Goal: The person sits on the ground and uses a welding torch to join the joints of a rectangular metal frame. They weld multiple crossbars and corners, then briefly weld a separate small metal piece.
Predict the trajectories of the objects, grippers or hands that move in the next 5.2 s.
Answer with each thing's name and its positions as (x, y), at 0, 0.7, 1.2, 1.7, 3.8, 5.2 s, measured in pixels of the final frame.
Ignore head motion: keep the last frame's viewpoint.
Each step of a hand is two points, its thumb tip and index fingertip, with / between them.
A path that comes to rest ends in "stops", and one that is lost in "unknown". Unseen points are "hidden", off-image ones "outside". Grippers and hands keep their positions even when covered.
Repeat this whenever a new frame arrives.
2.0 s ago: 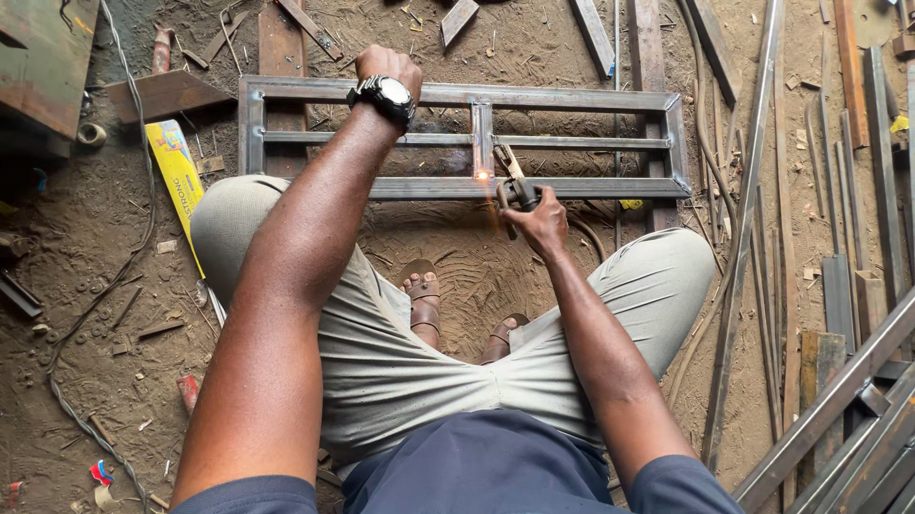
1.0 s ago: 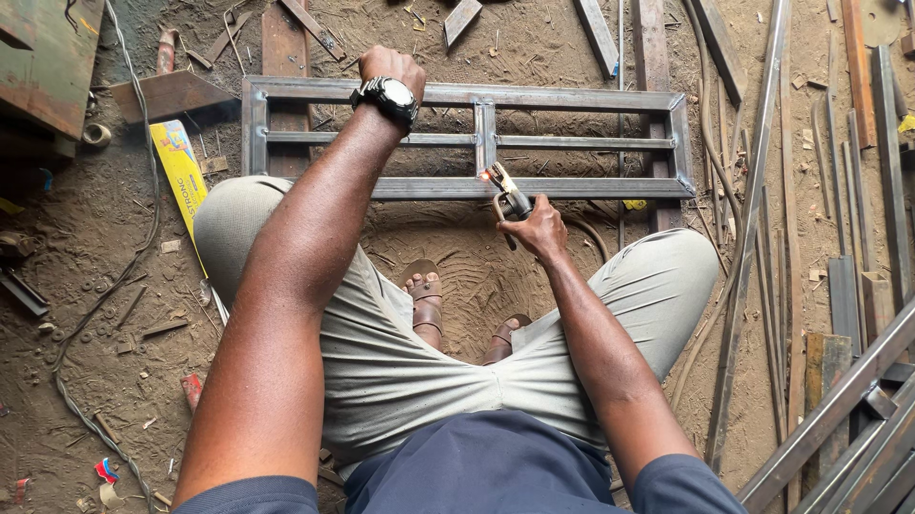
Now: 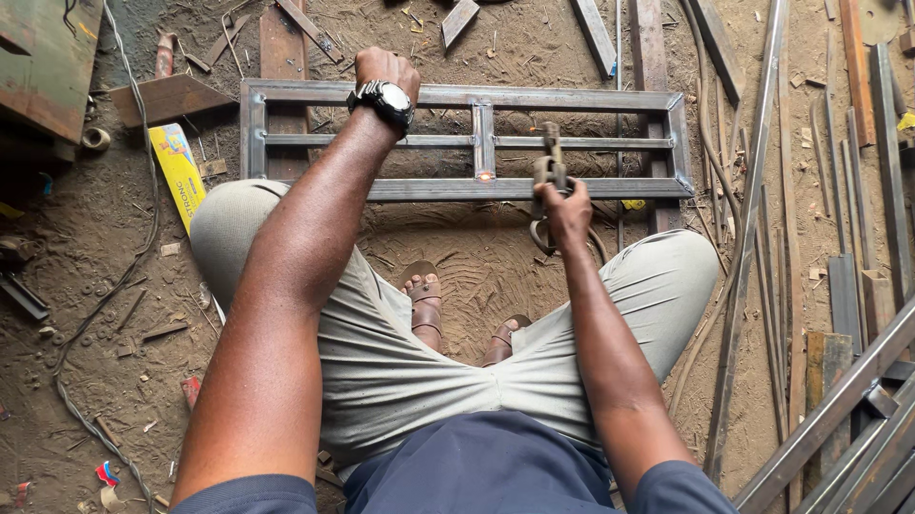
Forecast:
welding electrode holder with rod and cable: (552, 166) (713, 136) (586, 135) (605, 129) (360, 66) (328, 71)
small dark welding glass: hidden hidden hidden (455, 51) outside (28, 48)
left hand: (399, 96)/(379, 91) (413, 101)/(395, 107) (467, 30)/(452, 55) (477, 62)/(468, 54) outside (76, 59)/(50, 40)
right hand: (541, 187)/(560, 185) (692, 153)/(689, 130) (582, 151)/(613, 151) (592, 155)/(602, 156) (361, 127)/(394, 82) (332, 130)/(348, 75)

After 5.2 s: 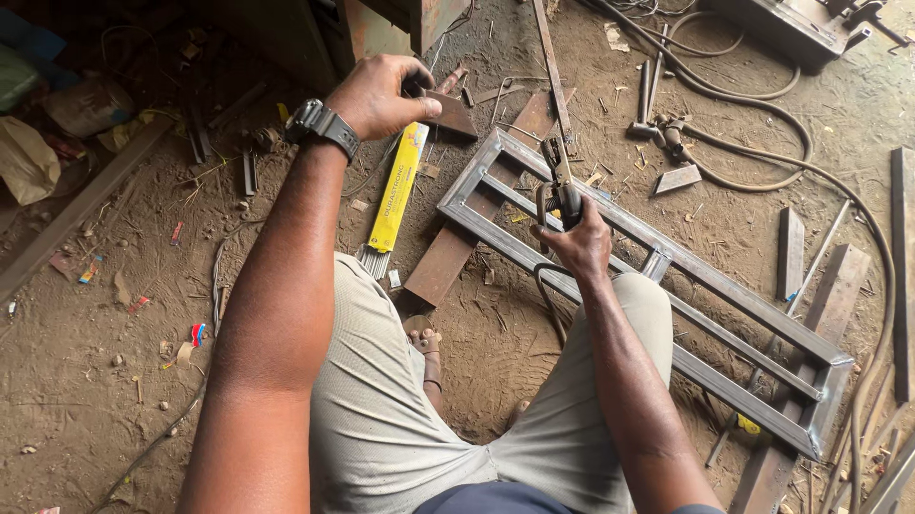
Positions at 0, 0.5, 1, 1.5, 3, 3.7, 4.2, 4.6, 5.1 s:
welding electrode holder with rod and cable: (563, 188) (567, 192) (590, 198) (565, 209) (563, 200) stops
small dark welding glass: (415, 86) (422, 91) (414, 99) (409, 107) stops
left hand: (436, 108)/(428, 86) (443, 114)/(435, 91) (433, 124)/(424, 97) (429, 132)/(421, 100) stops
right hand: (535, 230)/(574, 198) (538, 235)/(576, 203) (560, 226)/(588, 216) (544, 251)/(578, 221) (541, 243)/(572, 223) stops

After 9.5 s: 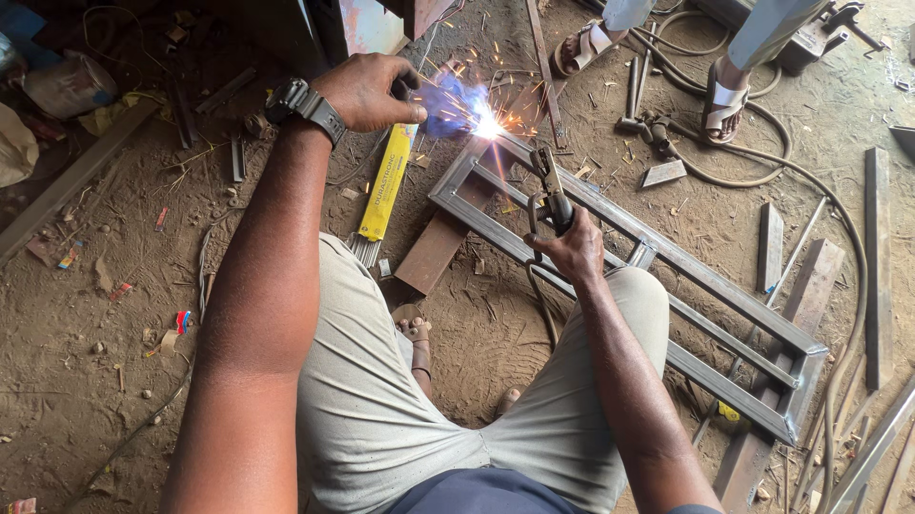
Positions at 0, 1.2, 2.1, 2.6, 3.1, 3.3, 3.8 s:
welding electrode holder with rod and cable: (553, 196) (552, 196) (556, 196) (557, 196) (591, 200) (540, 199) (618, 202)
right hand: (528, 239)/(566, 211) (527, 242)/(566, 215) (532, 239)/(567, 216) (538, 236)/(570, 213) (569, 210)/(584, 207) (534, 240)/(564, 217) (605, 207)/(624, 206)

